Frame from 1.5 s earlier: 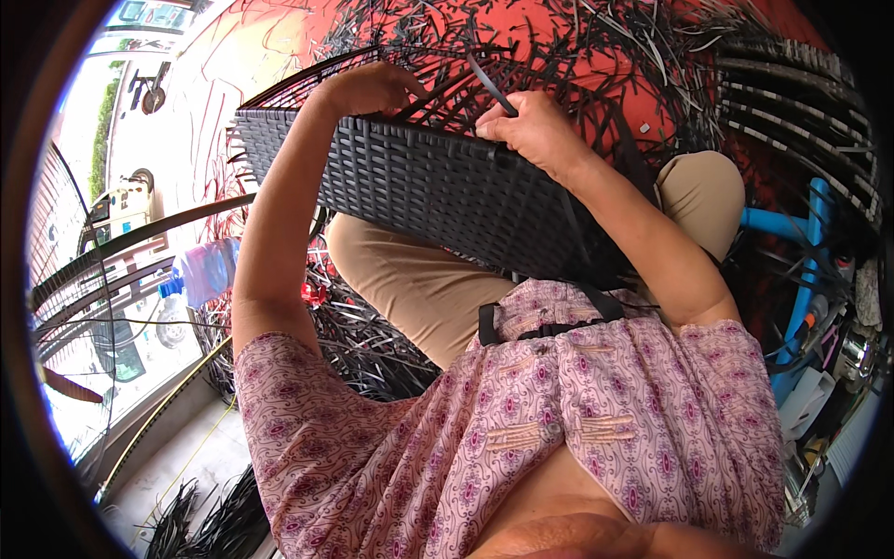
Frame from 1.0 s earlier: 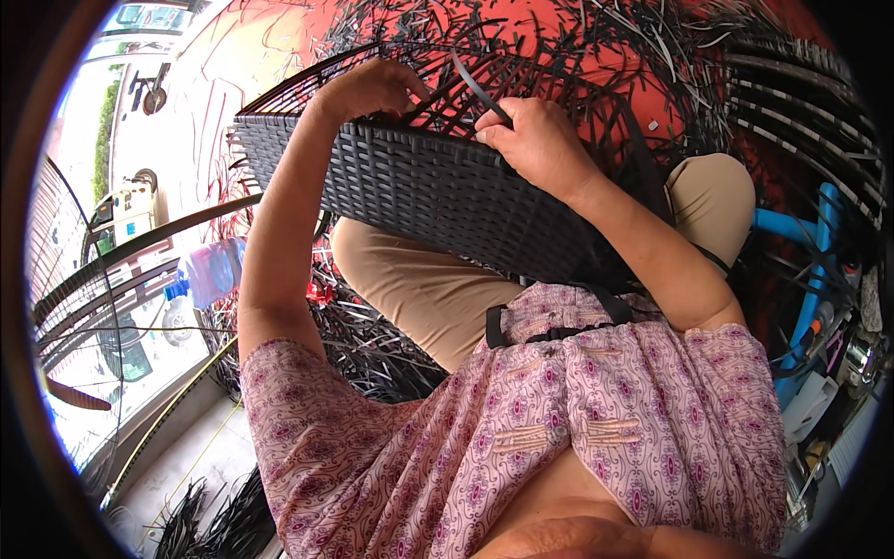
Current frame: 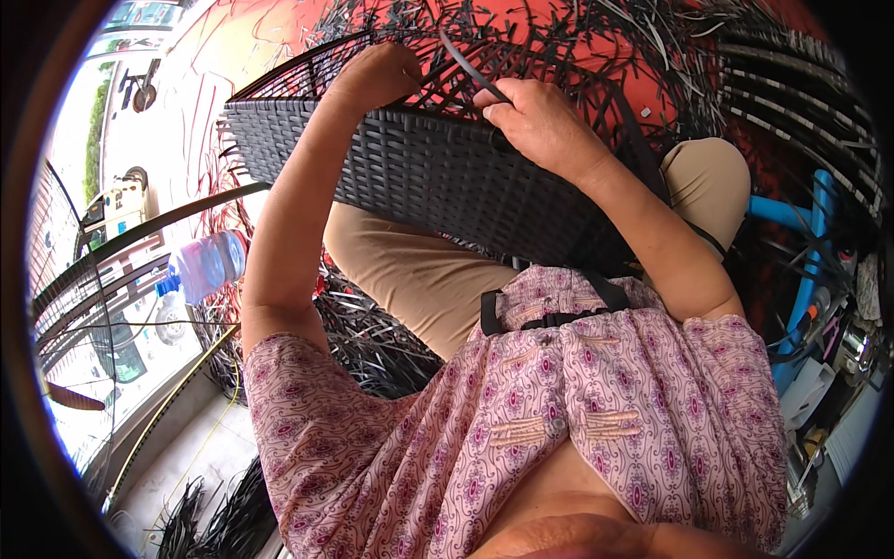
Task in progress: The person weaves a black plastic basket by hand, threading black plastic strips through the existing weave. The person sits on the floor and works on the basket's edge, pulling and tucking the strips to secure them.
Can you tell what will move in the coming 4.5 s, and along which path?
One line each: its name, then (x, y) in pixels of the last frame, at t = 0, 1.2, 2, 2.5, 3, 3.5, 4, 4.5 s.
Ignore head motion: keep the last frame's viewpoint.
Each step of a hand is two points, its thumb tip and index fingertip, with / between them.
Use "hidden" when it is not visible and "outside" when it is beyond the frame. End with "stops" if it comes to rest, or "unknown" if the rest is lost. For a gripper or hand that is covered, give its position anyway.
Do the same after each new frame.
black plastic strip: (482, 81) (510, 70) (507, 66) (521, 62) (478, 64) (512, 63) (504, 71) (491, 84)
left hand: (410, 86)/(415, 80) (413, 92)/(438, 81) (394, 86)/(416, 74) (402, 73)/(420, 58) (399, 61)/(415, 47) (357, 83)/(358, 69) (384, 82)/(379, 65) (371, 81)/(360, 73)
right hand: (490, 106)/(487, 101) (492, 109)/(483, 101) (486, 110)/(479, 98) (498, 110)/(493, 96) (499, 102)/(498, 82) (497, 110)/(502, 91) (496, 114)/(505, 105) (486, 129)/(505, 106)

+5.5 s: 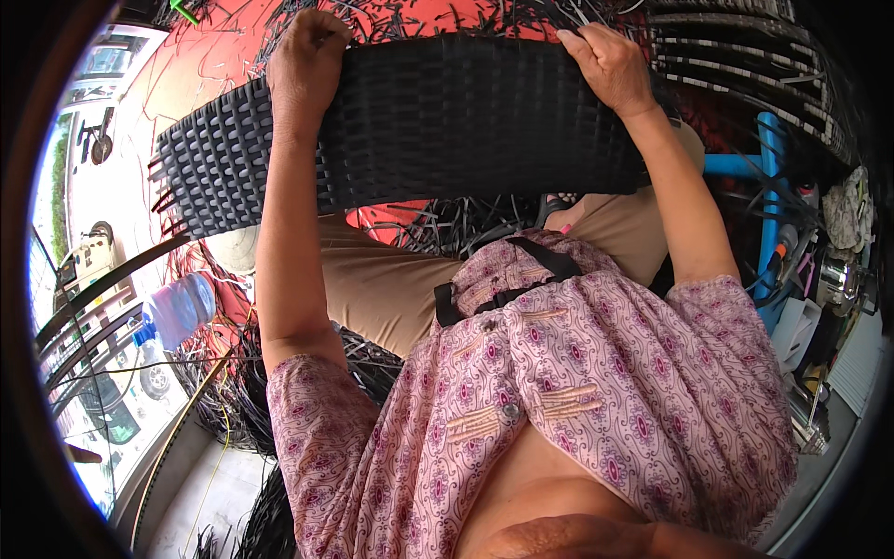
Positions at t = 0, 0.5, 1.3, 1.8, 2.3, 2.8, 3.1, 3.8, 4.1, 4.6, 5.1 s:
black woven plastic basket: (433, 119) (484, 130) (460, 145) (464, 143) (468, 144) (465, 147) (466, 140) (486, 138) (478, 139) (486, 135) (472, 126)
black plastic strip: (576, 17) (596, 23) (466, 31) (447, 48) (447, 53) outside (520, 6) (512, 48) (562, 11) (566, 28) (547, 49)
left hand: (341, 35)/(334, 34) (405, 55)/(393, 60) (407, 57)/(384, 71) (403, 75)/(378, 93) (404, 79)/(376, 95) (388, 83)/(367, 100) (383, 79)/(358, 98) (285, 135)/(270, 157) (271, 147)/(256, 169) (231, 184)/(224, 204) (206, 200)/(204, 199)
right hand: (560, 39)/(585, 49) (609, 29)/(630, 43) (484, 60)/(496, 49) (479, 92)/(474, 68) (479, 92)/(473, 68) (479, 60)/(479, 51) (534, 35)/(541, 39) (545, 56)/(556, 53) (596, 26)/(606, 31) (592, 42)/(606, 45) (575, 64)/(584, 47)

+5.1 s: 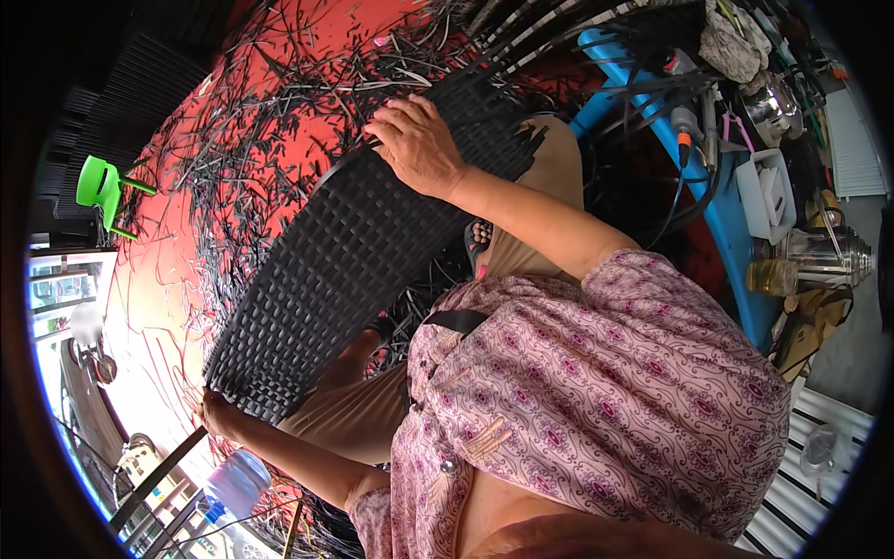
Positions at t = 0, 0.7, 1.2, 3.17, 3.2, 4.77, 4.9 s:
black woven plastic basket: (349, 245) (347, 245) (348, 244) (251, 406) (251, 406) (341, 293) (341, 295)
black plastic strip: (349, 154) (347, 154) (348, 150) (175, 357) (176, 332) (291, 188) (280, 195)
right hand: (378, 146)/(374, 127) (375, 148)/(371, 129) (374, 148)/(371, 128) (127, 351)/(138, 378) (131, 328)/(143, 351) (282, 232)/(294, 238) (277, 236)/(283, 236)

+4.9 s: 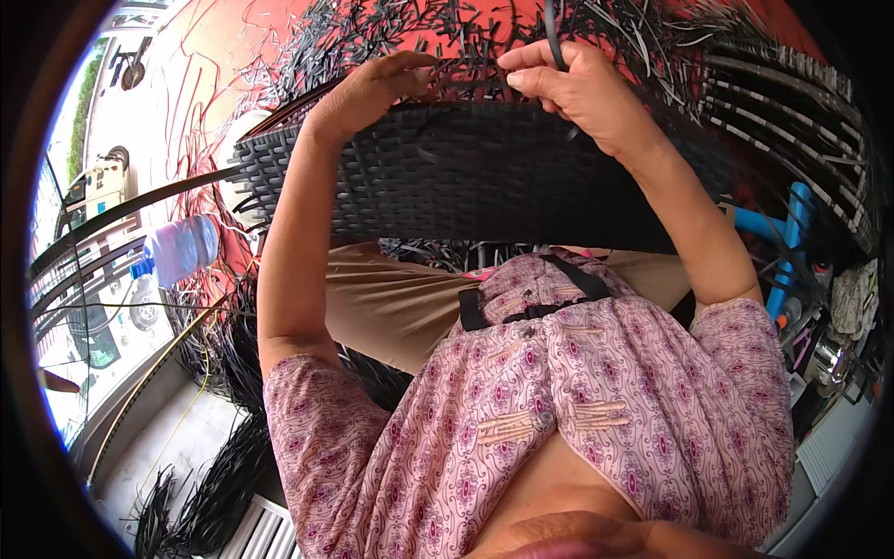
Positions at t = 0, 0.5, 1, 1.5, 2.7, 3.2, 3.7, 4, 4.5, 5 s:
black woven plastic basket: (478, 170) (470, 174) (469, 171) (468, 175) (462, 177) (458, 176) (455, 178) (460, 177) (453, 178) (447, 176)
black plastic strip: (555, 45) (469, 59) (465, 63) (461, 54) (441, 57) (427, 60) (455, 37) (436, 36) (426, 64) (429, 56)
left hand: (423, 75)/(436, 66) (410, 95)/(431, 71) (420, 105)/(445, 84) (401, 97)/(419, 80) (371, 103)/(394, 85) (369, 97)/(385, 79) (354, 104)/(370, 90) (357, 108)/(369, 105) (347, 101)/(357, 90) (337, 104)/(348, 97)
right hand: (511, 74)/(508, 79) (464, 88)/(469, 91) (465, 88)/(468, 92) (464, 78)/(475, 94) (452, 90)/(444, 90) (435, 92)/(432, 92) (457, 69)/(453, 69) (445, 66)/(443, 69) (440, 87)/(444, 96) (445, 83)/(448, 93)

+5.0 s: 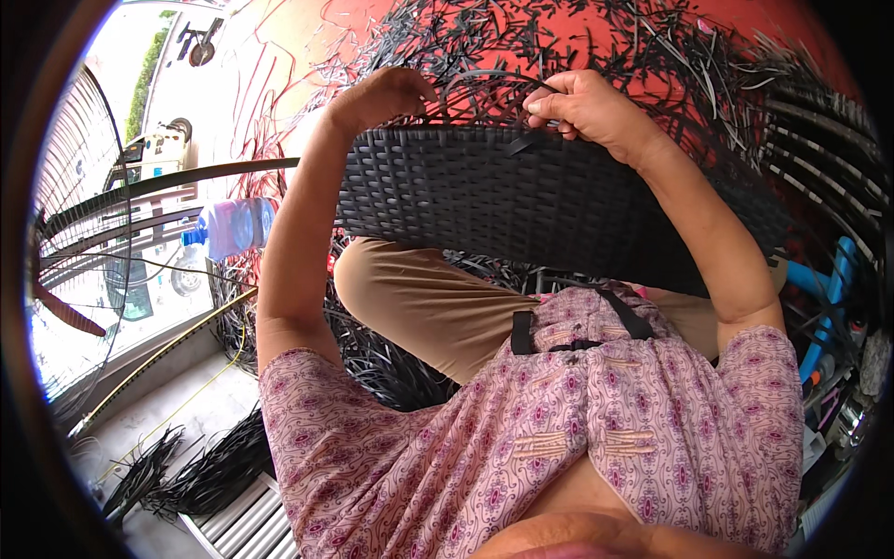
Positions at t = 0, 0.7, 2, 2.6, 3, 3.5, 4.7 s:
black plastic strip: (517, 75) (504, 88) (502, 83) (524, 72) (508, 60) (499, 83) (557, 97)
left hand: (420, 109)/(432, 104) (409, 115)/(419, 112) (396, 120)/(408, 111) (392, 112)/(404, 105) (403, 95)/(407, 94) (386, 84)/(391, 79) (519, 101)/(531, 95)
right hand: (530, 103)/(531, 114) (532, 116)/(528, 120) (508, 126)/(516, 120) (520, 98)/(518, 84) (525, 116)/(512, 86) (531, 76)/(538, 64) (545, 127)/(558, 116)

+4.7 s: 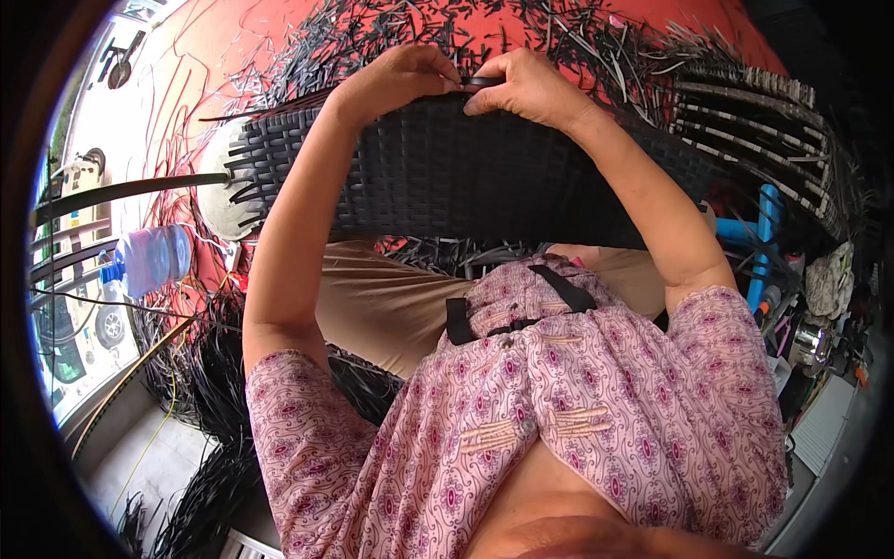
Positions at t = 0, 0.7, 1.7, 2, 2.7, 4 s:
black woven plastic basket: (461, 170) (458, 172) (438, 164) (434, 160) (476, 145) (572, 211)
black plastic strip: (482, 81) (480, 92) (435, 80) (442, 74) (558, 37) (560, 135)
left hand: (444, 87)/(455, 81) (439, 98)/(454, 82) (400, 87)/(411, 73) (362, 82)/(373, 60) (251, 105)/(289, 107) (494, 139)/(496, 134)
right hand: (470, 109)/(482, 99) (469, 116)/(477, 99) (429, 110)/(431, 88) (439, 88)/(442, 76) (598, 64)/(616, 78) (585, 151)/(589, 143)

